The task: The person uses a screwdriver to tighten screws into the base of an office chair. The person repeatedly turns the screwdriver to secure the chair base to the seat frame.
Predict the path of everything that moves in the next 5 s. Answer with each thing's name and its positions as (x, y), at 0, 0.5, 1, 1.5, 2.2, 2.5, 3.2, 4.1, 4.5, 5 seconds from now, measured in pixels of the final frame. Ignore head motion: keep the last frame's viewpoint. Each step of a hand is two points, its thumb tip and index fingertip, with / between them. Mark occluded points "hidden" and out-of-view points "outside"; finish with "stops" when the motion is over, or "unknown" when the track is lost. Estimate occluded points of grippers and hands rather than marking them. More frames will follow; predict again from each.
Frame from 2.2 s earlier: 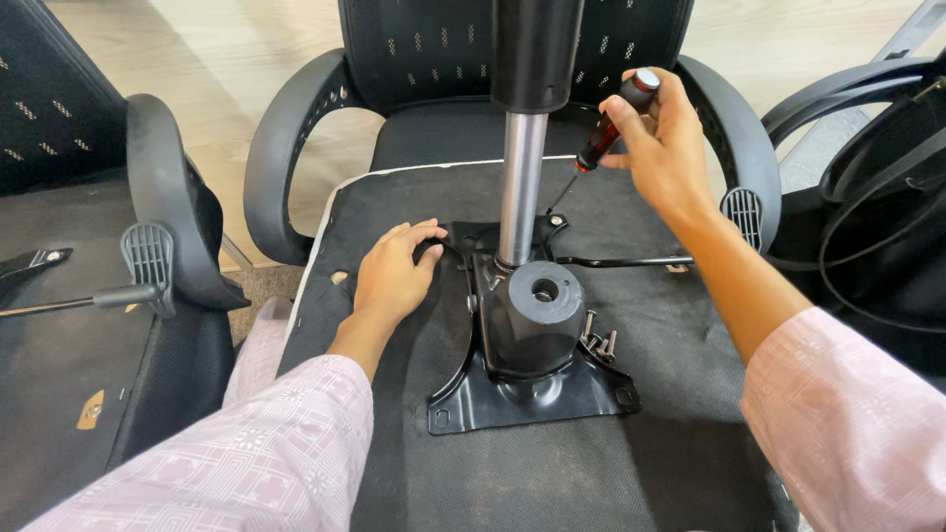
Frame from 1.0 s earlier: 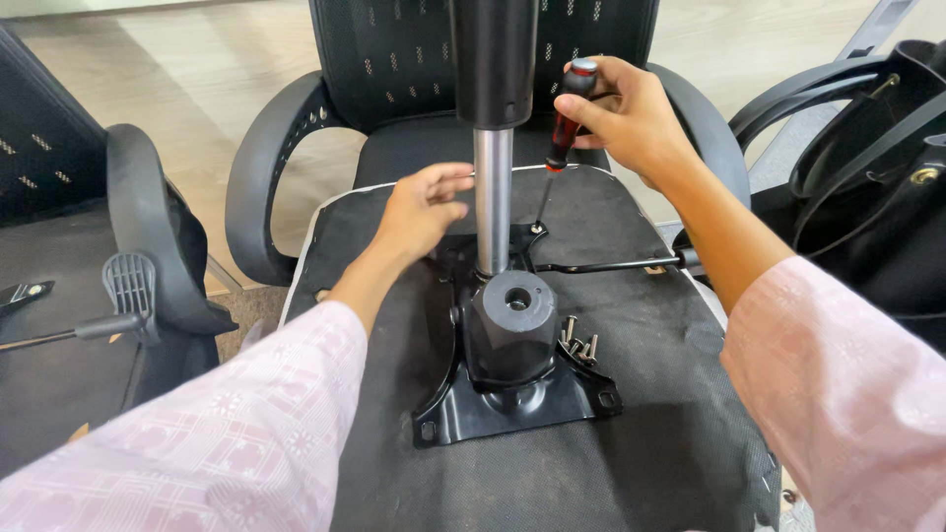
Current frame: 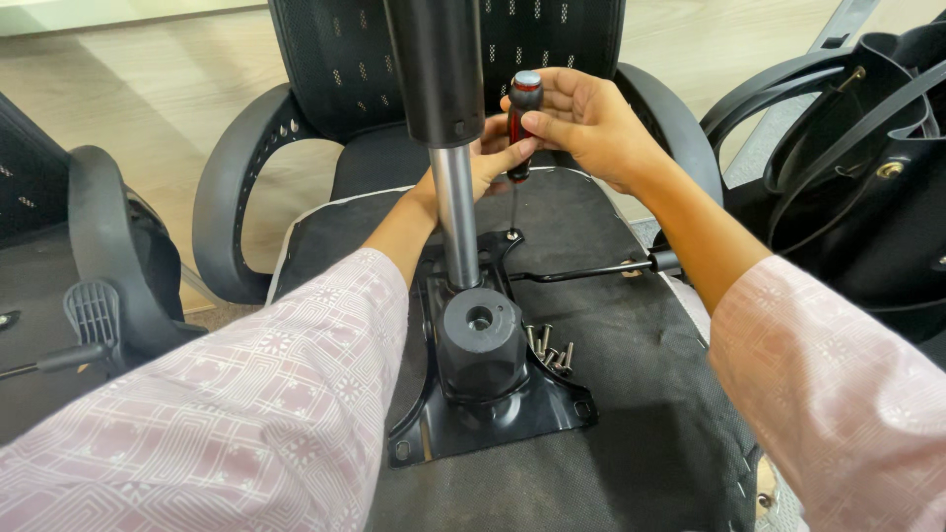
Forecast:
red and black screwdriver: (520, 149) (526, 148) (527, 148) (506, 152) (505, 154) (504, 154) (514, 151) (503, 149) (546, 147) (561, 159)
left hand: (533, 145)/(527, 123) (543, 149)/(537, 127) (537, 160)/(525, 128) (527, 150)/(527, 114) (530, 154)/(522, 148) (529, 153)/(522, 155) (519, 148)/(535, 151) (524, 163)/(524, 168) (485, 135)/(490, 133) (424, 128)/(481, 215)
right hand: (526, 122)/(516, 80) (523, 114)/(523, 83) (522, 107)/(524, 79) (505, 120)/(502, 83) (496, 126)/(507, 89) (498, 124)/(499, 87) (499, 114)/(527, 88) (489, 119)/(493, 85) (549, 99)/(549, 78) (570, 114)/(581, 94)

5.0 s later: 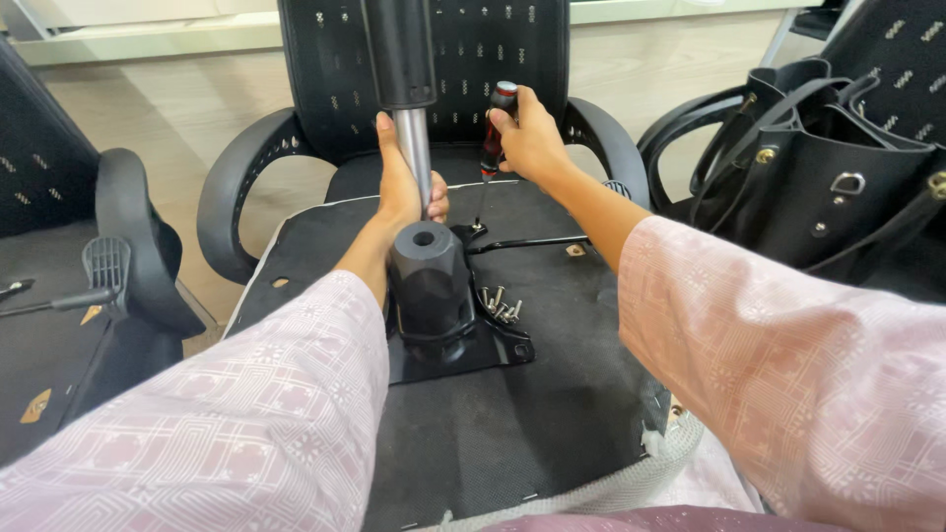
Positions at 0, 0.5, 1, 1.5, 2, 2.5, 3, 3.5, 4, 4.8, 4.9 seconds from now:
red and black screwdriver: (492, 152) (481, 167) (489, 153) (477, 149) (466, 169) stops
silver screw: (477, 228) (477, 228) (477, 228) (477, 228) (464, 242) stops
left hand: (373, 123)/(425, 193) (368, 136)/(420, 195) (331, 110)/(315, 111) (491, 93)/(471, 53) (482, 109)/(473, 95) (469, 103)/(462, 83) (465, 99)/(473, 68) (476, 106)/(464, 88) (475, 117)/(469, 90) (478, 134)/(460, 97) (484, 137)/(457, 94)
right hand: (493, 114)/(503, 101) (475, 125)/(482, 117) (473, 124)/(490, 86) (468, 120)/(491, 90) (460, 158)/(480, 128) (457, 155)/(465, 141) (464, 159)/(470, 145) (459, 155)/(460, 149) (462, 156)/(463, 150) (460, 156)/(459, 151) (456, 163)/(460, 154)

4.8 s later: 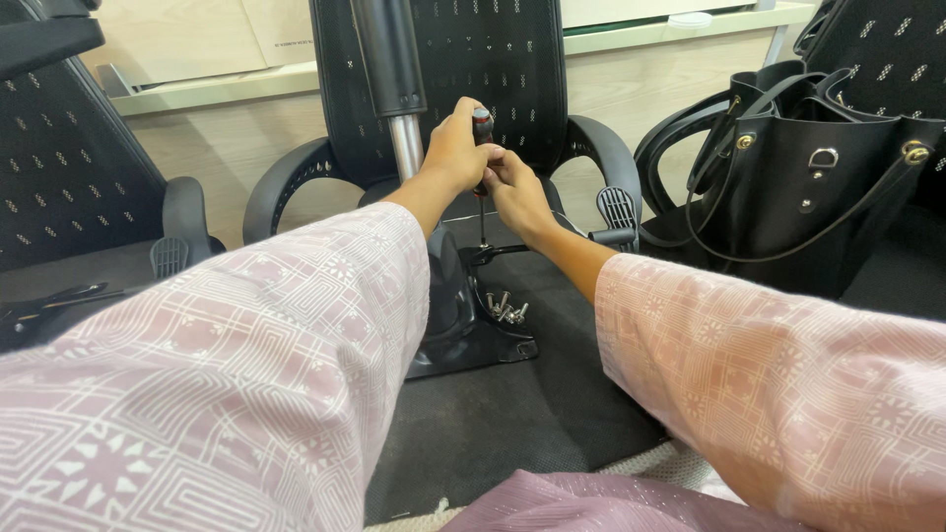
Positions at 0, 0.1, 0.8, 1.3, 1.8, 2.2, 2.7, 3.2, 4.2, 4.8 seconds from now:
left hand: (498, 149)/(482, 117) (504, 152)/(480, 114) (499, 128)/(481, 126) (484, 126)/(459, 116) (490, 134)/(467, 120) (487, 134)/(474, 98) (488, 126)/(458, 107) (484, 131)/(470, 110) (483, 129)/(463, 125) (487, 131)/(472, 111)
right hand: (482, 168)/(481, 164) (478, 174)/(482, 167) (468, 166)/(476, 154) (467, 172)/(464, 166) (468, 167)/(487, 153) (484, 161)/(489, 156) (469, 168)/(480, 153) (475, 167)/(483, 131) (477, 171)/(480, 142) (470, 173)/(476, 149)

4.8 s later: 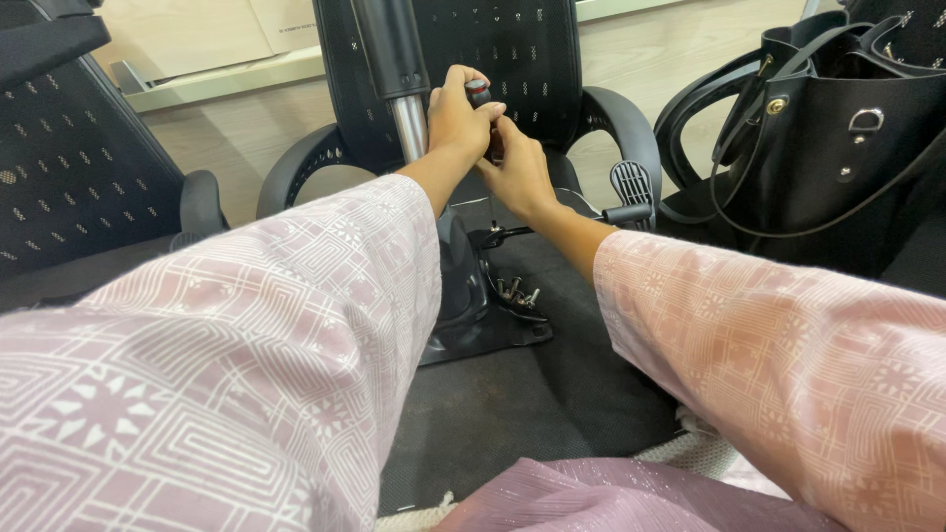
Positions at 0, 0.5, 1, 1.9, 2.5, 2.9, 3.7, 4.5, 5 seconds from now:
left hand: (498, 109)/(482, 89) (499, 105)/(485, 85) (485, 116)/(478, 66) (487, 108)/(481, 75) (502, 121)/(474, 99) (491, 114)/(467, 89) (498, 116)/(465, 93) (504, 101)/(483, 91) (495, 112)/(481, 98)

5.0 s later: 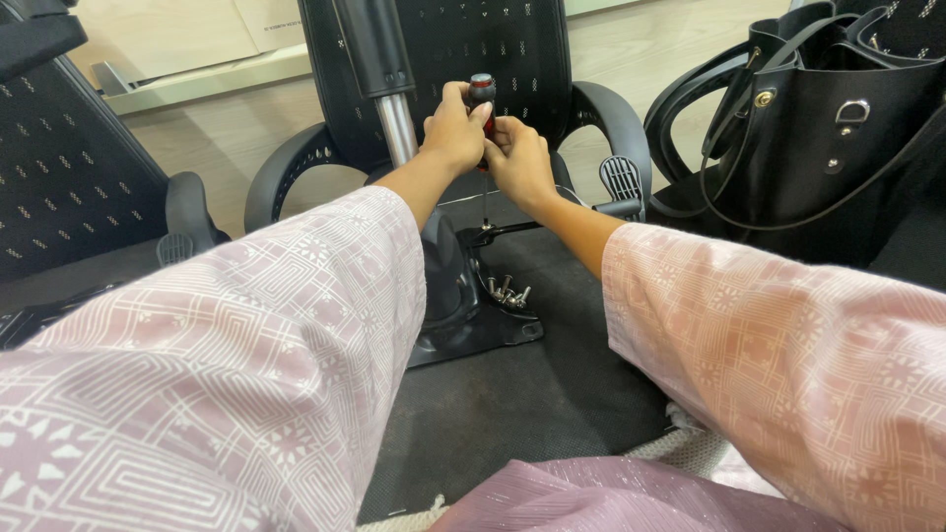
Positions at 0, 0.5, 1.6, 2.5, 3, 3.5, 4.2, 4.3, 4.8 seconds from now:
left hand: (486, 107)/(471, 94) (488, 113)/(465, 98) (493, 114)/(464, 91) (488, 114)/(479, 75) (505, 121)/(476, 94) (491, 114)/(478, 82) (486, 118)/(467, 93) (485, 112)/(459, 92) (491, 96)/(455, 91)
right hand: (483, 140)/(486, 129) (473, 147)/(481, 137) (475, 144)/(485, 138) (477, 148)/(478, 137) (478, 151)/(491, 141) (480, 144)/(481, 138) (483, 147)/(484, 134) (479, 146)/(478, 135) (463, 140)/(482, 121)

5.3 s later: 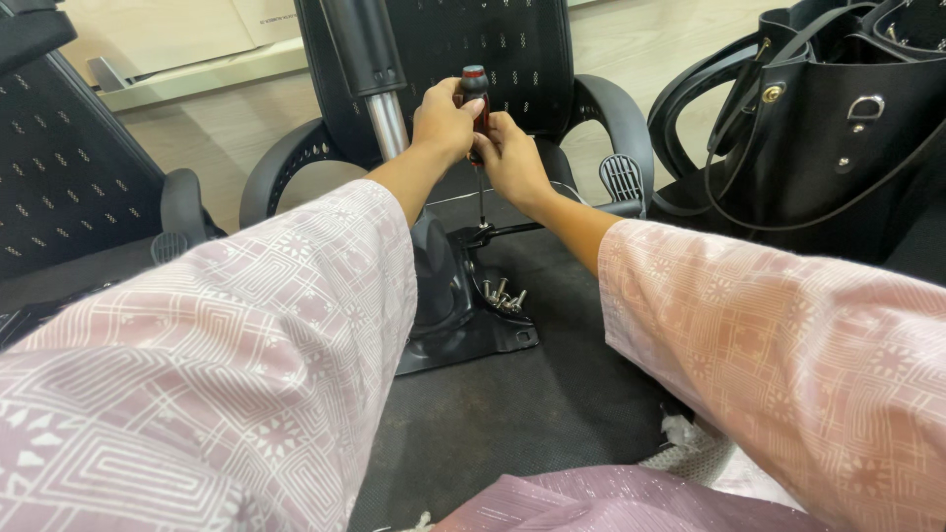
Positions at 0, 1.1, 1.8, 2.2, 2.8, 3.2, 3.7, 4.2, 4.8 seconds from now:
left hand: (478, 102)/(473, 88) (473, 99)/(470, 63) (478, 94)/(465, 56) (473, 108)/(447, 67) (472, 90)/(460, 64) (485, 95)/(462, 83) (483, 109)/(478, 80) (484, 104)/(485, 66) (494, 106)/(479, 71)

